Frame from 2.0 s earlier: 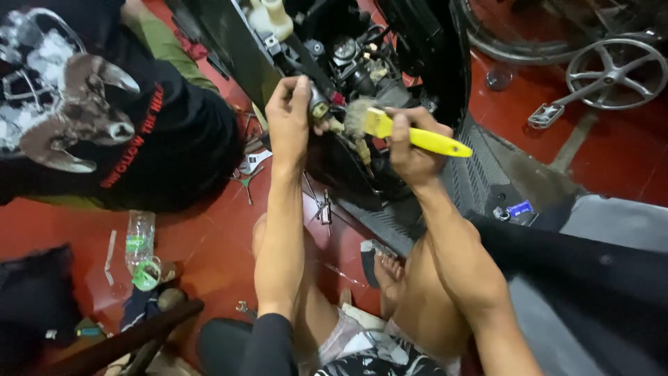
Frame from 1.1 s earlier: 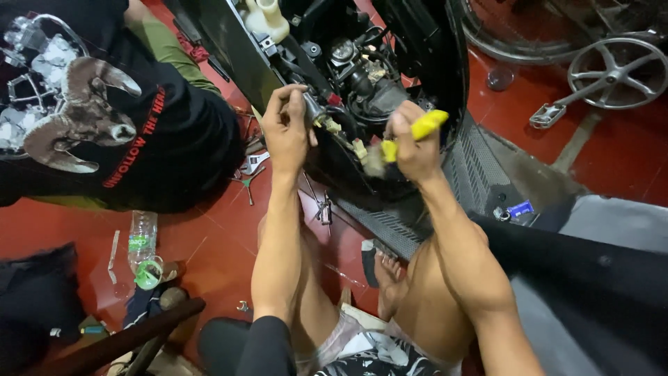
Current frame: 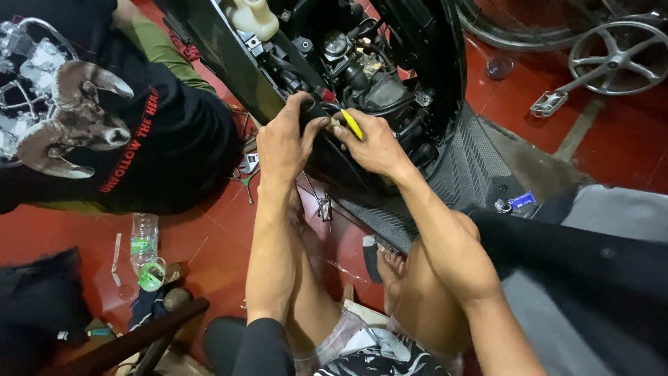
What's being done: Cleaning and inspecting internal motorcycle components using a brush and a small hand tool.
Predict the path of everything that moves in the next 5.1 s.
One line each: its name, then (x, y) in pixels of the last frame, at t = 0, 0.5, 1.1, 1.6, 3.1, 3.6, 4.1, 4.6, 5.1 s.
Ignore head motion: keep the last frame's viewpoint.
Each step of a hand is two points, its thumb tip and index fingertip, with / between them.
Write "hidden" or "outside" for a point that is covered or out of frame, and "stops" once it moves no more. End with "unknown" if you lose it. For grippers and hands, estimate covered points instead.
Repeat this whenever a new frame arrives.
left hand: (326, 119)/(309, 100) (324, 116)/(312, 95) (325, 113)/(315, 94) (329, 105)/(318, 88) (328, 103)/(320, 82) (327, 103)/(320, 81) (338, 115)/(322, 81) (328, 107)/(315, 79) (334, 110)/(317, 76)

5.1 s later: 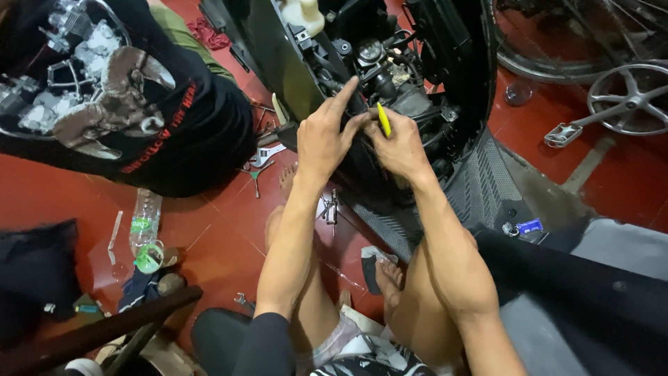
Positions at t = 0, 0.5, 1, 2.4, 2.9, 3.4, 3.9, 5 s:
yellow-handled paintbrush: (384, 122) (384, 121) (371, 131) (375, 131) (378, 131) (415, 133) (406, 102) (400, 120)
dark cylindrical electrical component with socket: (356, 103) (352, 97) (354, 101) (361, 100) (356, 79) (342, 104) (325, 101) (323, 109)
small white wire connector: hidden (363, 113) hidden (363, 117) (362, 123) (355, 128) stops
left hand: (368, 115)/(358, 79) (359, 101)/(358, 80) (362, 104)/(357, 87) (362, 104)/(358, 85) (320, 73)/(330, 56) (325, 100)/(322, 63) (326, 92)/(333, 69) (337, 110)/(338, 90)
right hand: (366, 124)/(362, 116) (359, 126)/(365, 115) (367, 132)/(367, 123) (366, 129)/(366, 122) (362, 131)/(368, 124) (434, 101)/(402, 107) (439, 123)/(420, 103) (413, 123)/(406, 118)

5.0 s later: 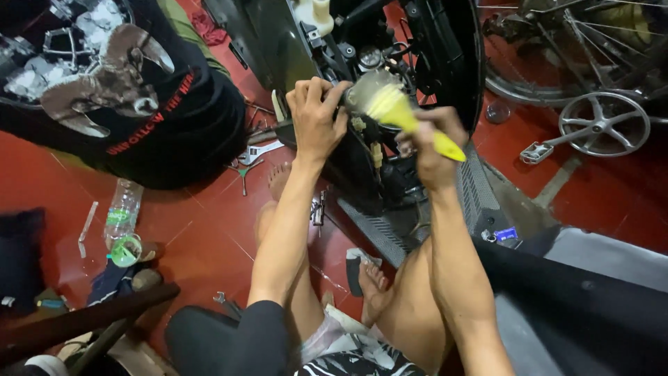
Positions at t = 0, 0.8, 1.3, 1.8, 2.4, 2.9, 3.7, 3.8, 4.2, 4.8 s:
yellow-handled paintbrush: (405, 118) (414, 122) (421, 114) (428, 112) (408, 131) (423, 133) (420, 133) (409, 137) (409, 146) (413, 141)
small white wire connector: (358, 123) (358, 123) (361, 117) (365, 110) (361, 118) (359, 124) stops
left hand: (342, 106)/(346, 86) (338, 110)/(345, 79) (356, 114)/(343, 115) (365, 107)/(356, 109) (354, 118)/(355, 121) stops
right hand: (417, 121)/(410, 116) (430, 112)/(418, 114) (433, 101)/(418, 106) (439, 101)/(430, 111) (406, 123)/(414, 129) (420, 123)/(427, 132) (416, 127)/(422, 132) (403, 132)/(412, 138) (400, 140)/(408, 143) (405, 136)/(412, 140)

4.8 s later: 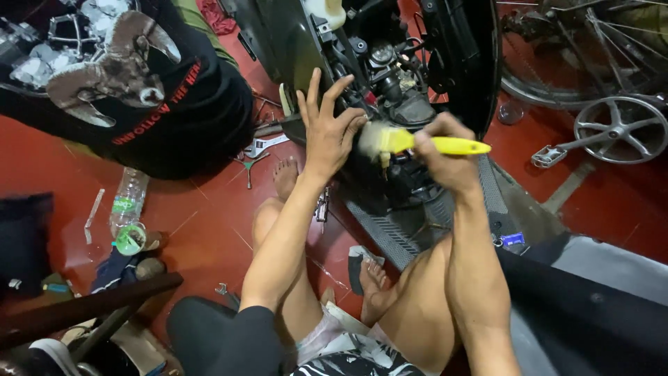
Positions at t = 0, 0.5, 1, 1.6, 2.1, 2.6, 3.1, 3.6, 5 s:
yellow-handled paintbrush: (423, 143) (420, 144) (437, 109) (402, 110) (416, 112) (394, 146) (411, 146) (410, 141) (424, 129)
left hand: (365, 116)/(363, 120) (364, 116)/(360, 120) (387, 121)/(365, 126) (369, 127)/(364, 119) (371, 130)/(365, 124) (368, 130)/(364, 125) (372, 127)/(368, 124) (373, 126)/(369, 123) (372, 144)/(367, 131)
right hand: (414, 138)/(421, 142) (406, 137)/(416, 143) (424, 111)/(422, 99) (376, 122)/(394, 105) (395, 107)/(394, 107) (382, 144)/(374, 136) (400, 146)/(392, 133) (400, 136)/(392, 126) (422, 107)/(405, 117)

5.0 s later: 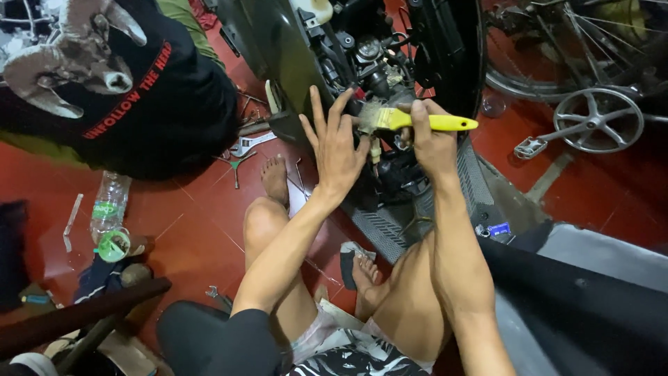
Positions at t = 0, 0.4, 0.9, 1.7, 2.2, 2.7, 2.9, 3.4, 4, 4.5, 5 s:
yellow-handled paintbrush: (415, 121) (428, 131) (422, 123) (422, 129) (420, 130) (425, 131) (418, 133) (408, 144) (428, 146) (475, 122) (429, 205)
left hand: (363, 139)/(358, 126) (364, 137)/(359, 124) (364, 131)/(356, 118) (366, 124)/(360, 118) (365, 125)/(358, 123) (365, 125)/(358, 123) (365, 126)/(357, 124) (359, 128)/(355, 126) (365, 130)/(359, 124) (373, 124)/(366, 119) (371, 129)/(364, 125)
right hand: (413, 99)/(396, 111) (418, 111)/(408, 122) (425, 109)/(407, 98) (412, 108)/(408, 99) (410, 106)/(403, 97) (415, 106)/(406, 98) (405, 110)/(397, 103) (390, 126)/(384, 114) (411, 127)/(401, 120) (452, 118)/(449, 136) (425, 220)/(441, 217)

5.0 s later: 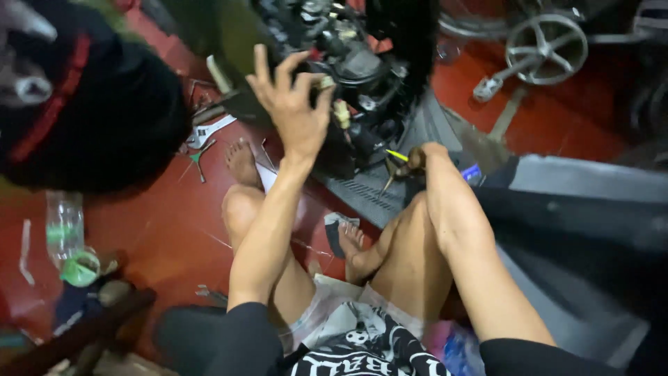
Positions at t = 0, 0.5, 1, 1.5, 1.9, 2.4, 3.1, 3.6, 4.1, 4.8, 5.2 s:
yellow-handled paintbrush: (403, 158) (391, 153) (418, 35) (402, 57) (405, 61) (395, 62) (392, 68) (401, 62) (408, 58) (407, 57) (397, 56)
rusty Y-shaped hand tool: (395, 173) (382, 173) (379, 69) (390, 43) (405, 44) (393, 53) (394, 47) (398, 46) (399, 45) (400, 48) (398, 53)
left hand: (330, 87)/(321, 84) (327, 83)/(318, 90) (323, 80)/(317, 76) (329, 82)/(320, 79) (328, 82)/(320, 78) (328, 83)/(321, 78) (330, 81)/(318, 80) (328, 83)/(318, 80) (329, 82)/(319, 78) (329, 76)/(325, 63) (329, 77)/(325, 61)
right hand: (402, 172)/(416, 167) (383, 172)/(391, 173) (395, 35)/(391, 47) (386, 45)/(387, 44) (392, 49)/(389, 50) (387, 56)/(385, 49) (380, 51)/(386, 53) (395, 49)/(392, 50) (393, 46)/(392, 47) (398, 49)/(399, 45) (386, 52)/(393, 46)

